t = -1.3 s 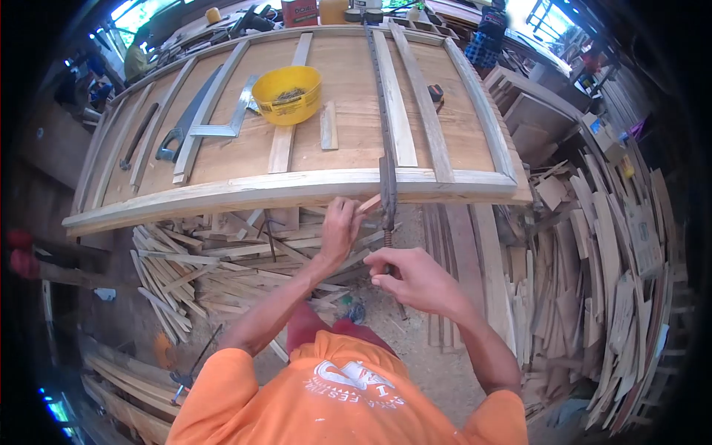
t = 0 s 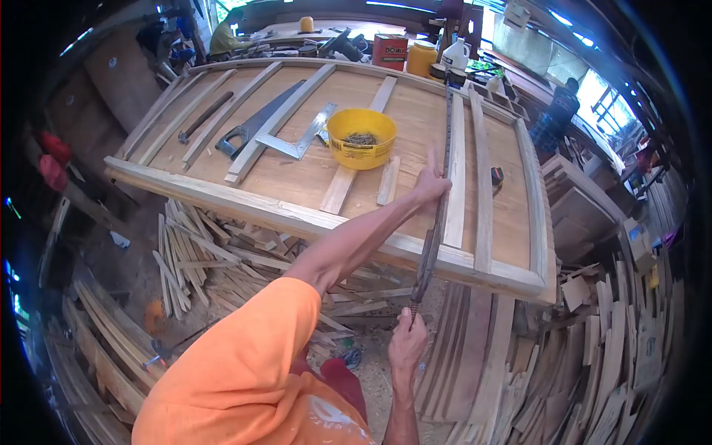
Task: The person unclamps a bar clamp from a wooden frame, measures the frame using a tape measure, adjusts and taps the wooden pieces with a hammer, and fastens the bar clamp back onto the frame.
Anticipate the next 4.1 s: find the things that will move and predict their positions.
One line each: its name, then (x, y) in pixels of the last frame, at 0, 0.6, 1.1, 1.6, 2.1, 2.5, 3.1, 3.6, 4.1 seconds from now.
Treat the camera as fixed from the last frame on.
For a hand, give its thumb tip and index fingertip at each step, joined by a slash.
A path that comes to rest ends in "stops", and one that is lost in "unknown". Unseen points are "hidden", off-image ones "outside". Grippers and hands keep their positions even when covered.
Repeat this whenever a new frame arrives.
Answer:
long metal bar clamp: (442, 206) (441, 186) (229, 179) (161, 137) (168, 129) (164, 132) (156, 146) stops
small reddish wooden block: (432, 161) (427, 136) (237, 125) (177, 110) (187, 104) (181, 110) (137, 135) (140, 183) (145, 182)
left hand: (451, 182)/(449, 180) (446, 164)/(433, 154) (239, 143)/(244, 146) (177, 119)/(179, 123) (189, 109)/(192, 113) (184, 112)/(184, 119) (133, 136)/(142, 137) (138, 190)/(139, 175) (146, 184)/(143, 175)
right hand: (406, 308)/(400, 316) (405, 340)/(395, 351) (239, 346)/(240, 352) (132, 217)/(131, 226) (137, 182)/(136, 190) (135, 184)/(134, 192) (137, 188)/(137, 197) stops

